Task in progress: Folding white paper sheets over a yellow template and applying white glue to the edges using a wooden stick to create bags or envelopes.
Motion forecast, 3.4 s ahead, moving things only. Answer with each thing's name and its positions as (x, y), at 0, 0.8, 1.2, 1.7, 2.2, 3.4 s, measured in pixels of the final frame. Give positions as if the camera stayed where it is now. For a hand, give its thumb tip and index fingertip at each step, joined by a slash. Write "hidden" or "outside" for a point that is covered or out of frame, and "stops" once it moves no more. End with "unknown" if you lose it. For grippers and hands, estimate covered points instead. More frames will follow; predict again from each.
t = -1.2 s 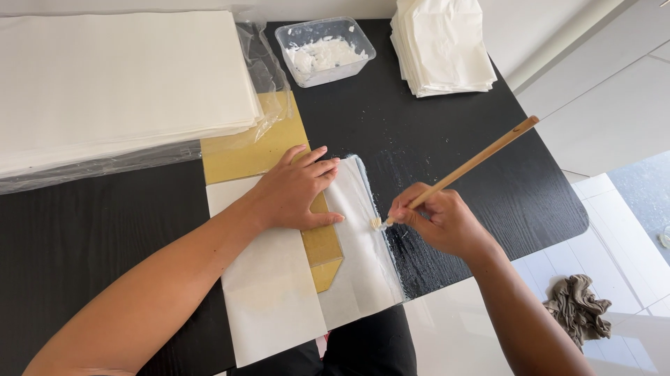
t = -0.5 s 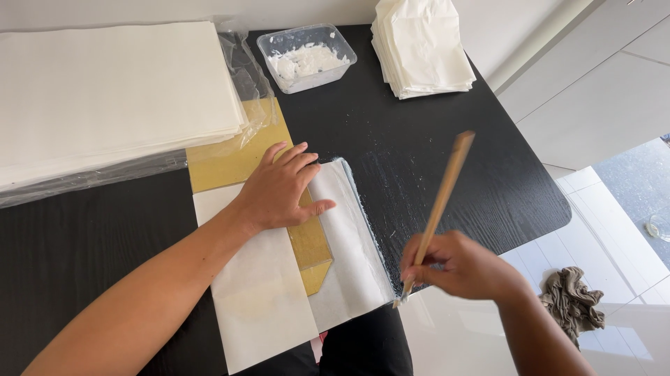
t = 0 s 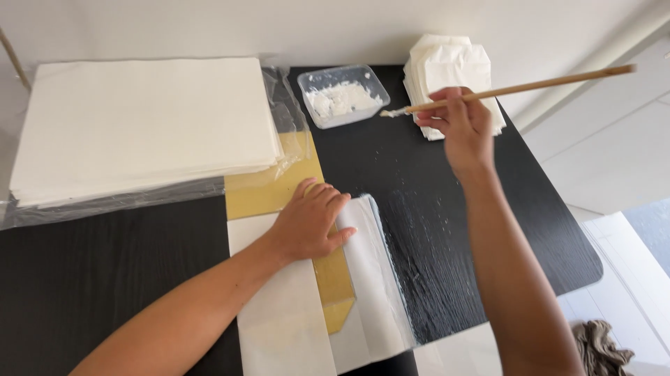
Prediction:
wooden glue stick: (511, 90) (401, 115) stops
left hand: (351, 231)/(347, 200) (350, 226)/(346, 197) (337, 190)/(331, 178) (337, 185)/(331, 185) (329, 214)/(339, 172) (337, 203)/(336, 159)
right hand: (456, 89)/(434, 99) (372, 140)/(395, 120) (339, 232)/(341, 195) (334, 211)/(344, 200) (334, 203)/(351, 201) (400, 228)/(382, 237)

